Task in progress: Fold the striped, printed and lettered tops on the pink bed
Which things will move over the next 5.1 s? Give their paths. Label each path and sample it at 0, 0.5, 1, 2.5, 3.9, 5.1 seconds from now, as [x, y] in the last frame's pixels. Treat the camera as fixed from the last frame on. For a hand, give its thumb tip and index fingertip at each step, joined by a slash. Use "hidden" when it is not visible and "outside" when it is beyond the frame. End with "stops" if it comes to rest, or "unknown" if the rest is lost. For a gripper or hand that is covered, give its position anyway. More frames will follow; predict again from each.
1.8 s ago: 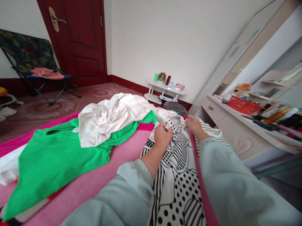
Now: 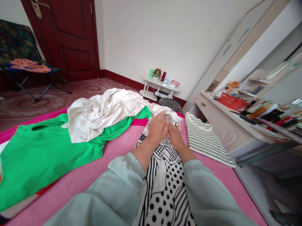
black and white printed top: [165, 169] [163, 174] [157, 191] [158, 218] [158, 196] outside
left hand: [167, 125]/[171, 117] [164, 131]/[162, 123] [159, 150]/[156, 137] [160, 196]/[160, 196] [161, 155]/[159, 141] outside
right hand: [165, 129]/[163, 123] [167, 130]/[172, 123] [173, 152]/[176, 141] [170, 194]/[167, 178] [167, 206]/[154, 197] outside

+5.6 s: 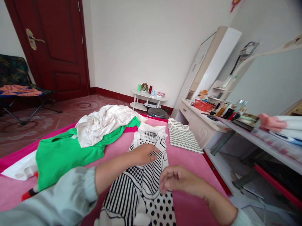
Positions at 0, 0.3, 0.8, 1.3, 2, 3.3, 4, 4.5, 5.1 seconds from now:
black and white printed top: [143, 182] [150, 176] [149, 172] [149, 171] [146, 173] [151, 173] [149, 172] [144, 170] [144, 169]
left hand: [156, 160]/[159, 154] [159, 153]/[158, 145] [159, 154]/[161, 149] [158, 152]/[160, 149] [156, 153]/[156, 151] [157, 152]/[160, 146] [157, 152]/[159, 146] [144, 133]/[146, 132] [139, 130]/[139, 130]
right hand: [165, 186]/[161, 184] [169, 140]/[167, 139] [166, 132]/[164, 133] [149, 130]/[149, 126] [141, 131]/[139, 127] [167, 130]/[167, 131] [162, 132]/[162, 133] [151, 135]/[150, 131] [152, 132]/[149, 127]

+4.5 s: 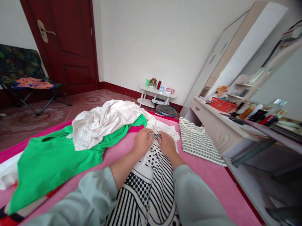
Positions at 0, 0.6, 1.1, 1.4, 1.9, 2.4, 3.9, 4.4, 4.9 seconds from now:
left hand: [152, 135]/[154, 134] [146, 130]/[146, 131] [142, 129]/[142, 129] [143, 128]/[144, 128] [155, 134]/[150, 140] [156, 140]/[151, 144] [152, 135]/[148, 137] [154, 135]/[149, 137] [152, 133]/[146, 134]
right hand: [159, 137]/[159, 132] [161, 134]/[158, 127] [160, 133]/[159, 127] [164, 137]/[161, 136] [167, 137]/[163, 138] [165, 137]/[165, 136] [180, 135]/[179, 133] [179, 138]/[176, 133] [181, 134]/[179, 132]

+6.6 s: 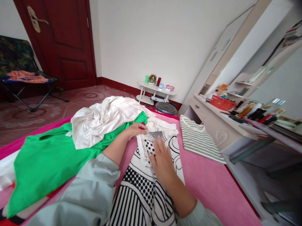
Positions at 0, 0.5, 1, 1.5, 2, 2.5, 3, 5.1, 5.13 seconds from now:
black and white printed top: [150, 178] [151, 178] [151, 177] [151, 181] [147, 195] [148, 204] [154, 190] [165, 150] [164, 147]
left hand: [149, 133]/[147, 129] [161, 129]/[160, 133] [165, 148]/[166, 135] [164, 161]/[163, 143] [150, 182]/[154, 159] [151, 177]/[152, 165] [174, 145]/[178, 137] [152, 130]/[151, 134] [152, 129]/[151, 133]
right hand: [150, 154]/[151, 144] [171, 140]/[168, 142] [168, 142]/[168, 135] [162, 146]/[162, 135] [158, 148]/[159, 138] [166, 177]/[162, 163] [174, 172]/[176, 159] [181, 140]/[178, 141] [179, 138]/[176, 140]

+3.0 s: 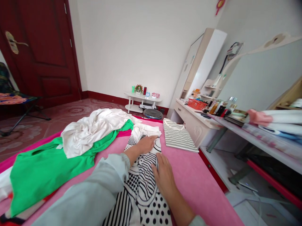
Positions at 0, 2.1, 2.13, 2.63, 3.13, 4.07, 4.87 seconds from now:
black and white printed top: [141, 182] [146, 147] [146, 146] [145, 145] [142, 188] [141, 179] [141, 198]
left hand: [155, 143]/[158, 136] [134, 133]/[134, 136] [134, 132]/[134, 136] [136, 141]/[137, 142] [121, 208]/[128, 206] unknown
right hand: [155, 164]/[156, 153] [158, 137]/[157, 138] [157, 136]/[156, 138] [156, 146]/[158, 144] [162, 202]/[156, 193] [156, 157]/[155, 157] [161, 204]/[156, 195]

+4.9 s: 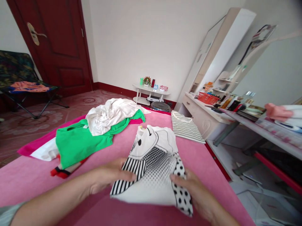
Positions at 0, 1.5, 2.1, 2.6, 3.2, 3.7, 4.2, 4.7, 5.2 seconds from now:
left hand: [138, 176]/[142, 171] [146, 122]/[145, 118] [147, 137]/[143, 137] [139, 131]/[140, 125] [156, 148]/[154, 137] [156, 149]/[155, 140] [157, 148]/[159, 138] [155, 148]/[158, 143] [156, 148]/[158, 136]
right hand: [171, 173]/[166, 169] [162, 126]/[161, 123] [168, 142]/[170, 142] [166, 135]/[169, 133] [167, 133]/[169, 131] [164, 137]/[161, 134] [176, 132]/[175, 134] [152, 141]/[150, 134] [165, 133]/[163, 133]

